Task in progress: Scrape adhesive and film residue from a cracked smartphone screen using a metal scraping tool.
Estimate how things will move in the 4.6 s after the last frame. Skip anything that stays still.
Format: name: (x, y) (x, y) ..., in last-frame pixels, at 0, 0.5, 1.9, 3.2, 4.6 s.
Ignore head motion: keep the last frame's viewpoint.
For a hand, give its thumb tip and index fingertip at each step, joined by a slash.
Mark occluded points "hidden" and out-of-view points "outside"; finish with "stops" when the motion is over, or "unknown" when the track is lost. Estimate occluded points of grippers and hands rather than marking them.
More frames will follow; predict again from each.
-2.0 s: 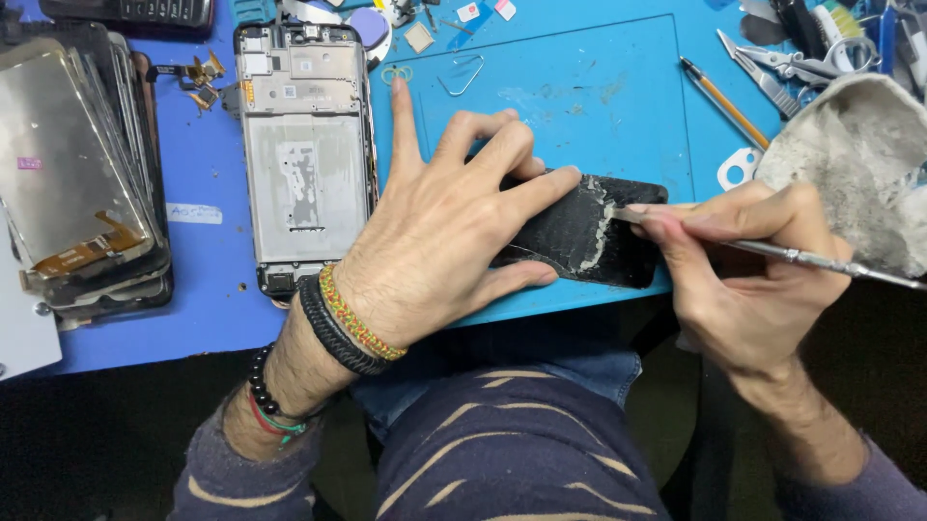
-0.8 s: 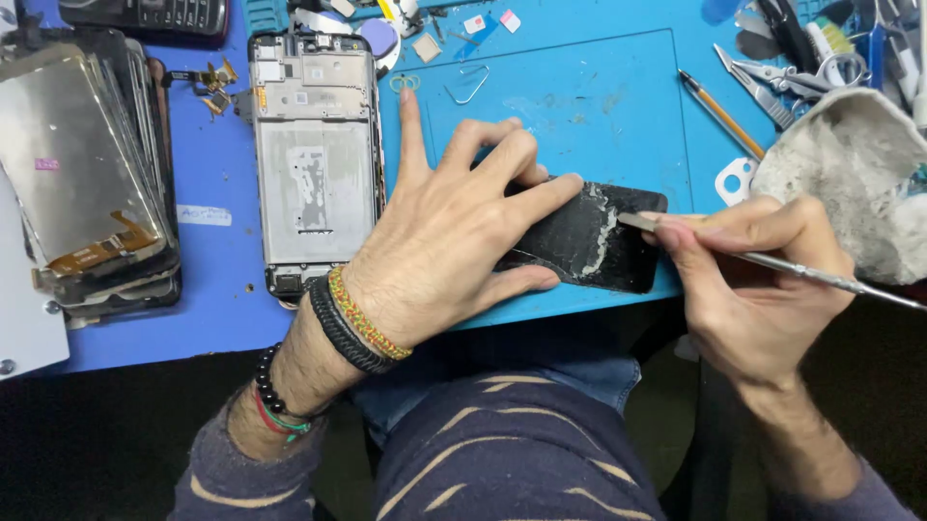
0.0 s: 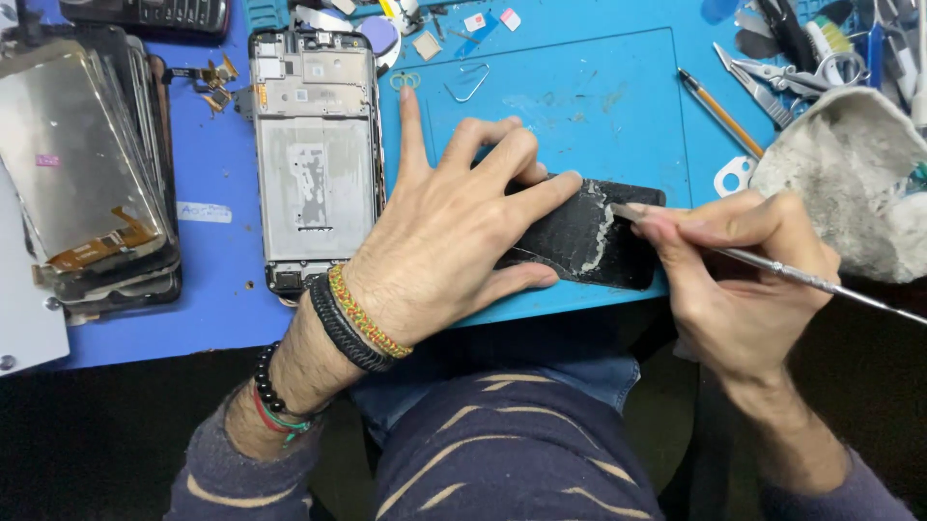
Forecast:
right hand: (659, 215)/(714, 232) (661, 215)/(714, 234) (664, 213)/(717, 234) (675, 221)/(728, 241) (672, 229)/(716, 244)

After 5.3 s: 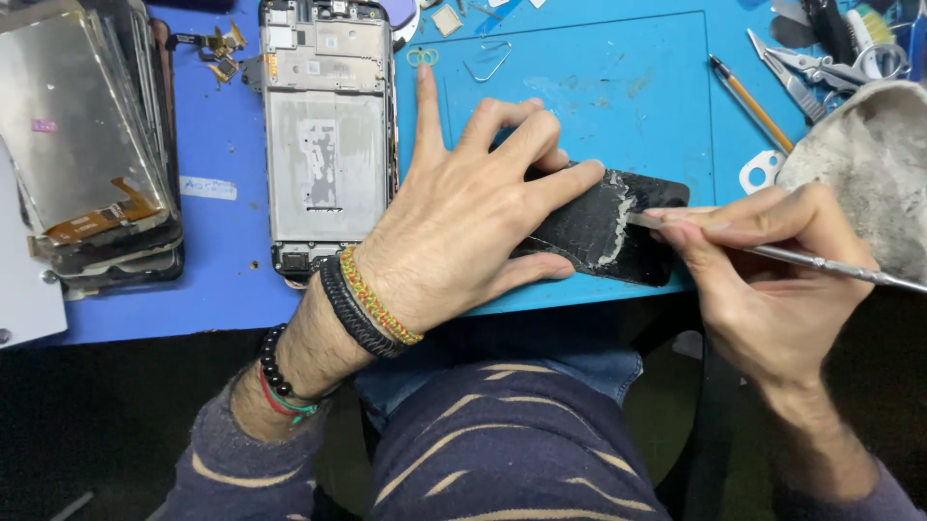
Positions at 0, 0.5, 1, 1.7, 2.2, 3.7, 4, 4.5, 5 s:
metal scraping tool: (779, 253) (782, 251) (774, 254) (784, 255) (819, 249) (782, 246) (776, 237) stops
cracked black smartphone screen: (598, 223) (592, 223) (589, 225) (589, 226) (586, 228) (582, 222) stops
right hand: (679, 214)/(732, 232) (685, 224)/(734, 238) (676, 215)/(723, 230) (680, 220)/(729, 236) (671, 217)/(703, 234) (653, 204)/(712, 222) (657, 196)/(716, 214) (668, 201)/(724, 227) (671, 199)/(725, 223)

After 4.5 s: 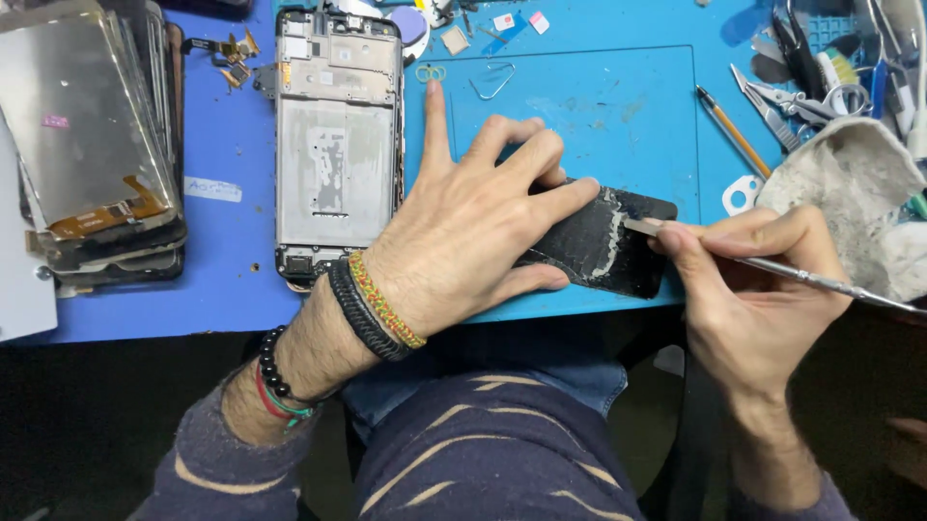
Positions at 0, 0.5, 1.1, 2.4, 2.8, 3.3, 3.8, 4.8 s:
metal scraping tool: (776, 268) (770, 268) (772, 267) (771, 262) (772, 263) (770, 257) (773, 252) (797, 283)

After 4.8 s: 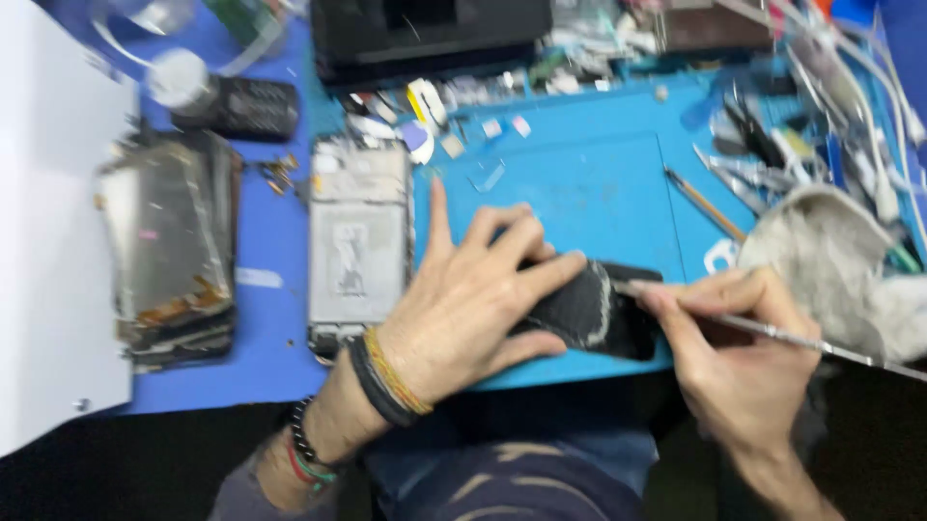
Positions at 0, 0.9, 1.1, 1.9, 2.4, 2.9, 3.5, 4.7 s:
metal scraping tool: (771, 331) (771, 324) (764, 328) (748, 321) (750, 318) (738, 315) (749, 319) (776, 298)
right hand: (658, 286)/(693, 311) (641, 279)/(677, 301) (648, 281)/(695, 302) (653, 278)/(705, 302) (660, 281)/(707, 301) (655, 279)/(704, 297) (656, 281)/(706, 300) (714, 268)/(765, 271)

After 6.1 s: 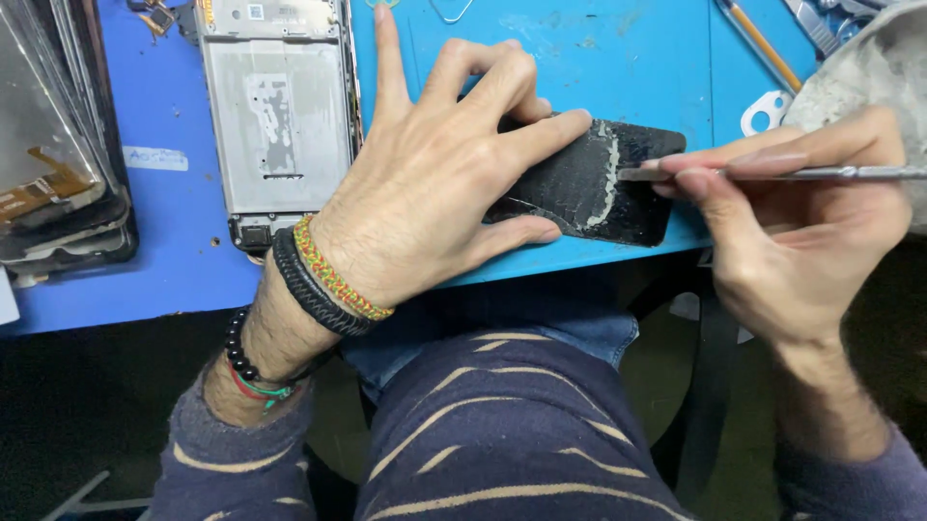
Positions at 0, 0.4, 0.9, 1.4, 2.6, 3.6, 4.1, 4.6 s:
metal scraping tool: (789, 174) (797, 177) (790, 194) (785, 189) (780, 206) (790, 131) (742, 128) (761, 134)
cracked black smartphone screen: (582, 178) (578, 178) (576, 178) (579, 177) (574, 181) (563, 167) stops
left hand: (543, 239)/(579, 120) (542, 240)/(579, 120) (538, 240)/(574, 121) (538, 240)/(579, 118) (534, 240)/(572, 120) (532, 232)/(564, 107) (531, 233)/(559, 106) (533, 233)/(559, 113)
right hand: (697, 153)/(752, 164) (707, 163)/(774, 165) (690, 165)/(765, 175) (690, 161)/(762, 172) (676, 172)/(745, 197) (708, 114)/(732, 122) (659, 108)/(708, 111) (677, 110)/(705, 121)

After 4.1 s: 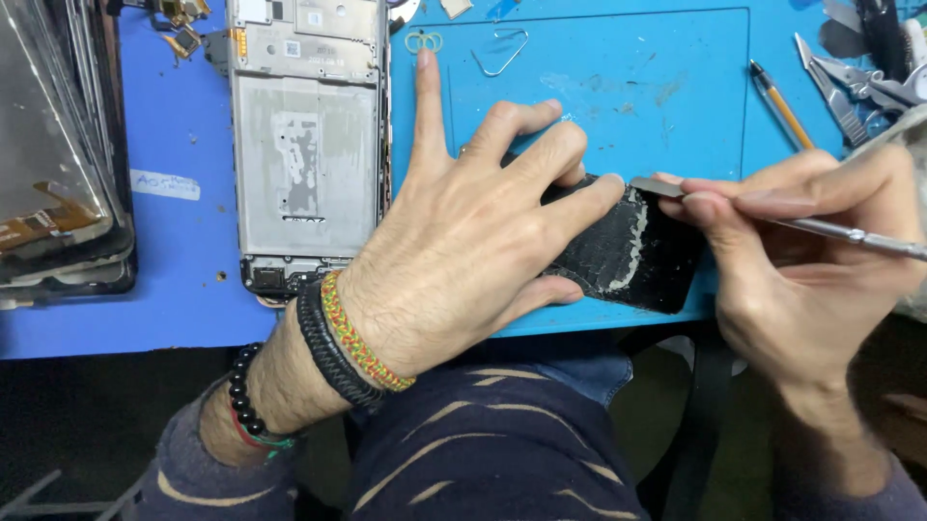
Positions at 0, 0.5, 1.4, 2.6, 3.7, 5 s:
metal scraping tool: (800, 223) (819, 232) (818, 227) (854, 256) (867, 260) (832, 227)
cracked black smartphone screen: (607, 239) (608, 245) (605, 242) (618, 270) (625, 268) (605, 244)
left hand: (570, 301)/(618, 184) (571, 301)/(616, 191) (567, 304)/(615, 188) (571, 327)/(626, 203) (578, 327)/(633, 202) (568, 301)/(616, 183)
right hand: (711, 186)/(765, 201) (730, 191)/(761, 209) (719, 187)/(773, 209) (720, 211)/(782, 233) (721, 210)/(773, 226) (718, 189)/(802, 208)

